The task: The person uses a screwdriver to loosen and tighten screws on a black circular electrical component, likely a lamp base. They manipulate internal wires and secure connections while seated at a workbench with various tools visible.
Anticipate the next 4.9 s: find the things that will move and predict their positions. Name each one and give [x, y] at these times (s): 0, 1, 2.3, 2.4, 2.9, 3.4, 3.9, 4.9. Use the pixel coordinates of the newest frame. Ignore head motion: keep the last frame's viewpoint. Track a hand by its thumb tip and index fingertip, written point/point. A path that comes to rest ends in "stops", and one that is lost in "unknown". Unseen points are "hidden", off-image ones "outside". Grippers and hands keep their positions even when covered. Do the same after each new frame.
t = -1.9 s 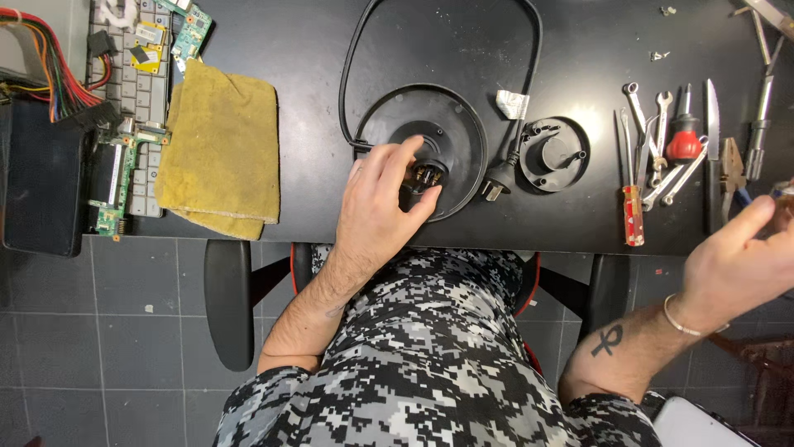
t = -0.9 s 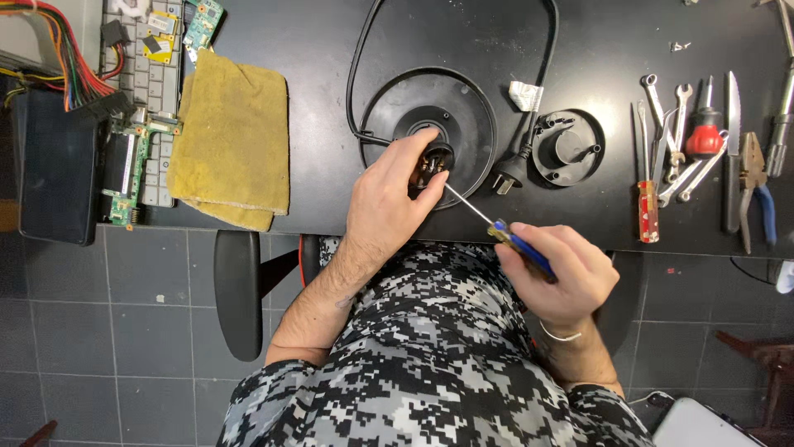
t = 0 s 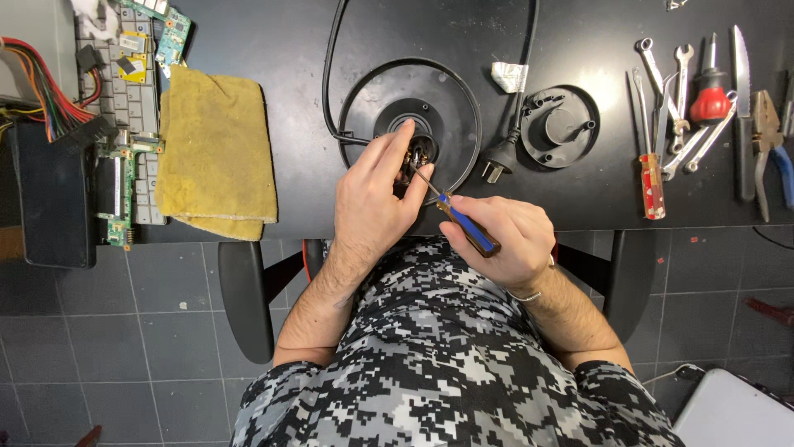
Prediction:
blue-handled screwdriver: [454, 214] [456, 221] [444, 222] [444, 223] [443, 223] [443, 206] [422, 184] [428, 198]
small black round connector with wires: [418, 154] [420, 158] [419, 158] [419, 158] [419, 156] [421, 154] [417, 154] [402, 150]
black circular base with power cord: [411, 129] [411, 129] [411, 129] [411, 129] [411, 129] [407, 125] [405, 126] [395, 121]
left hand: [427, 164]/[414, 122] [426, 170]/[411, 140] [426, 168]/[412, 143] [427, 168]/[413, 143] [426, 166]/[413, 143] [426, 165]/[417, 143] [425, 164]/[410, 143] [413, 153]/[395, 128]
right hand: [448, 220]/[453, 204] [452, 229]/[457, 217] [439, 228]/[440, 218] [439, 228]/[439, 216] [436, 226]/[435, 218] [449, 221]/[457, 199] [449, 218]/[437, 196] [440, 214]/[451, 197]

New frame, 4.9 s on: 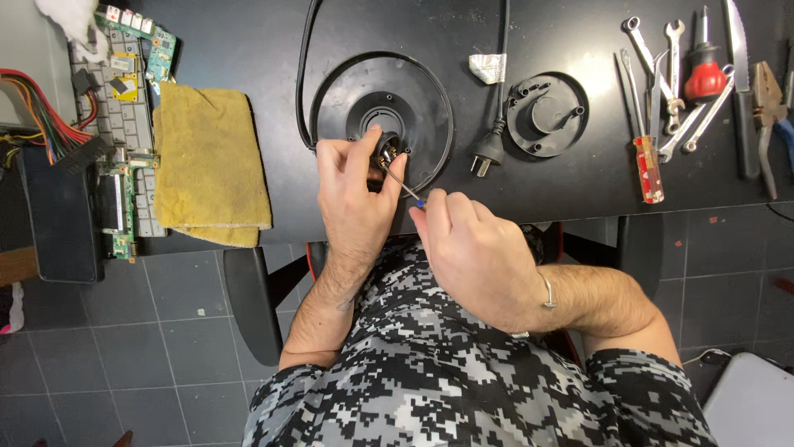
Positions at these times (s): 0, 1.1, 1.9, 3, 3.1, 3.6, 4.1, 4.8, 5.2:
blue-handled screwdriver: [416, 199] [422, 201] [416, 191] [422, 190] [421, 186] [417, 186] [416, 185] [395, 175] [396, 177]
small black round connector with wires: [388, 151] [380, 160] [378, 157] [373, 149] [371, 149] [365, 145] [367, 145] [370, 141] [372, 139]
left hand: [399, 154]/[379, 130] [394, 153]/[374, 145] [390, 150]/[371, 141] [374, 161]/[361, 131] [372, 160]/[358, 130] [368, 157]/[348, 127] stops
right hand: [428, 214]/[438, 196] [417, 210]/[446, 211] [430, 199]/[437, 203] [414, 196]/[438, 184] [418, 193]/[437, 184] [411, 191]/[428, 179] [413, 184]/[422, 179] [382, 161]/[381, 161] [380, 161]/[374, 160]

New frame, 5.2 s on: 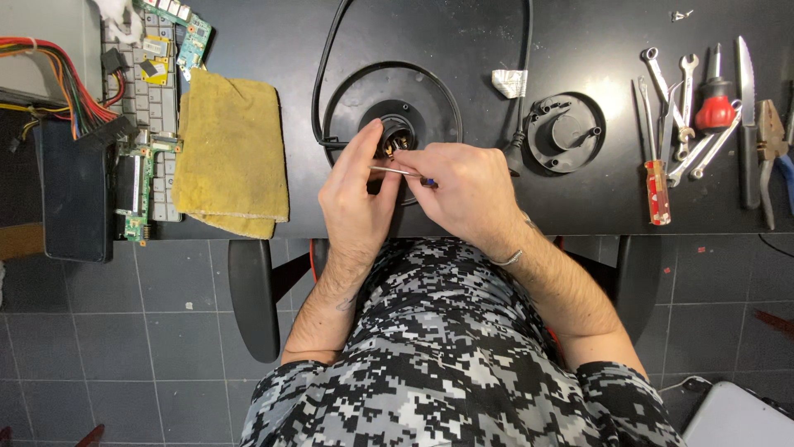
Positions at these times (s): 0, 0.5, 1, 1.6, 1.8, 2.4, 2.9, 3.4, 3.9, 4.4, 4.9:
blue-handled screwdriver: [419, 178] [419, 181] [429, 162] [415, 167] [431, 160] outside outside [592, 153] [455, 162] [472, 160] [610, 168]
small black round connector with wires: [397, 139] [400, 137] [412, 138] [419, 143] [418, 145] [429, 147] [423, 149] [414, 143] [417, 154] [427, 158] [429, 155]
black circular base with power cord: [393, 130] [393, 130] [407, 137] [408, 137] [407, 138] [407, 138] [407, 138] [407, 138] [416, 137] [419, 140] [422, 143]
left hand: [394, 157]/[380, 124] [400, 157]/[391, 158] [417, 171]/[401, 163] [428, 175]/[406, 174] [427, 172]/[406, 173] [420, 174]/[403, 158] [417, 170]/[403, 155] [399, 165]/[390, 153] [407, 169]/[400, 161] [403, 169]/[404, 157] [411, 168]/[411, 158]
right hand: [406, 161]/[399, 160] [415, 167]/[403, 166] [415, 176]/[417, 174] [423, 181]/[428, 175] [427, 175]/[427, 167] outside outside [537, 150]/[545, 149] [424, 165]/[418, 160] [435, 174]/[437, 145] [603, 195]/[618, 158]

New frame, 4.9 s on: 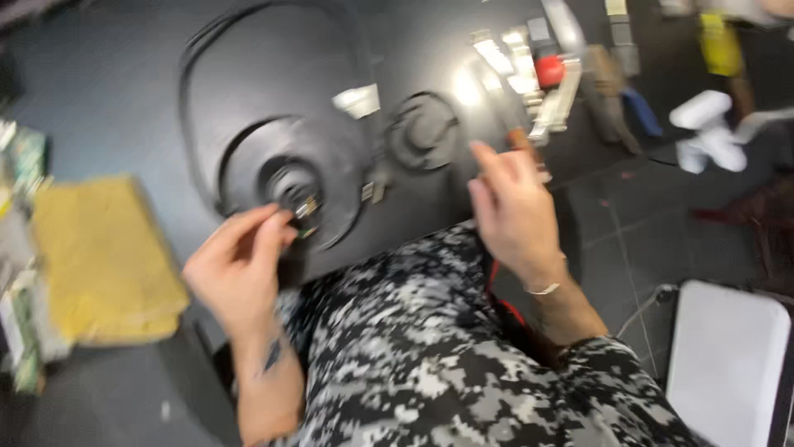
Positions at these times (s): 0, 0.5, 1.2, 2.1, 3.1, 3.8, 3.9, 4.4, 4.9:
left hand: [286, 220]/[281, 211] [263, 227]/[272, 229] [279, 220]/[279, 220] [275, 225]/[270, 217] [277, 218]/[271, 208] [274, 216]/[271, 209] [274, 217]/[271, 210] stops
right hand: [477, 184]/[474, 148] [492, 182]/[491, 159] [488, 171]/[500, 152] [474, 170]/[475, 172] [526, 144]/[535, 151] [512, 156]/[530, 161] [510, 155]/[530, 160] [507, 153]/[524, 158] [522, 155]/[537, 161]

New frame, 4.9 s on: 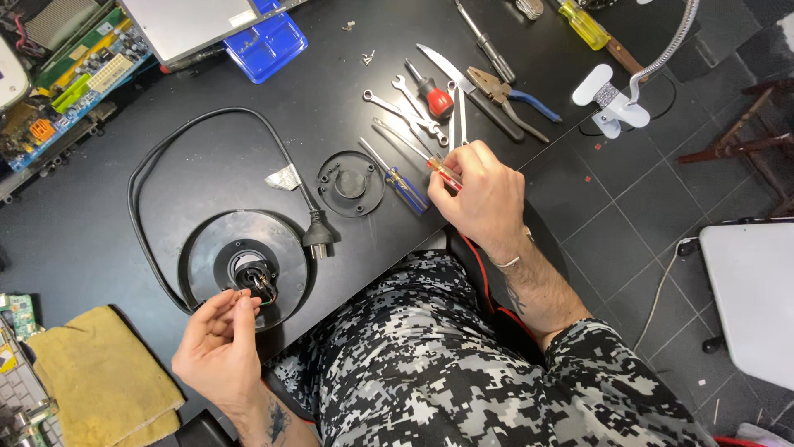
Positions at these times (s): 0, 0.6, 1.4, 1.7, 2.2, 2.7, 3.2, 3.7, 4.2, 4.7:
long red-handled flathead screwdriver: [431, 161] [494, 149] [395, 310] [367, 323] [351, 324] [345, 333] [340, 336] stops
small black round connector with wires: [256, 277] [254, 279] [244, 284] [245, 289] [247, 289] [251, 289] stops
left hand: [241, 295]/[232, 293] [242, 297]/[242, 298] [248, 300]/[237, 298] [247, 304]/[243, 302] [247, 306]/[251, 298] stops
right hand: [439, 173]/[453, 173] [463, 193]/[477, 171] [324, 306]/[326, 301] [297, 307]/[279, 306] [271, 316]/[271, 311] stops

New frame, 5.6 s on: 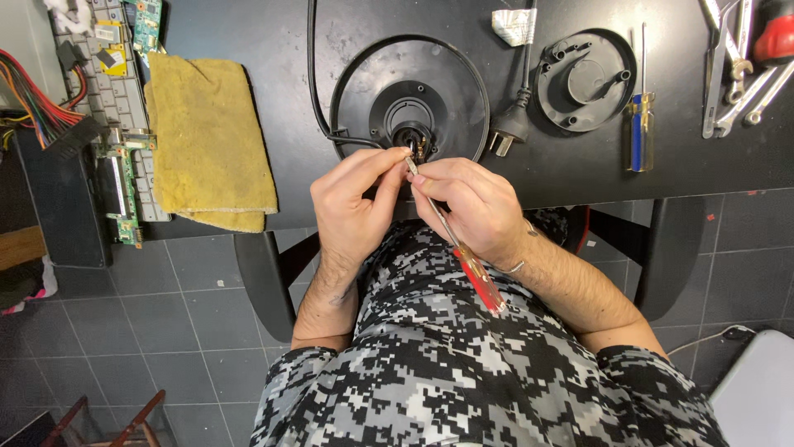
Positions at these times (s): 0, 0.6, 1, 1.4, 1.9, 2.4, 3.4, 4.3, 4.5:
long red-handled flathead screwdriver: [458, 248] [478, 248] stops

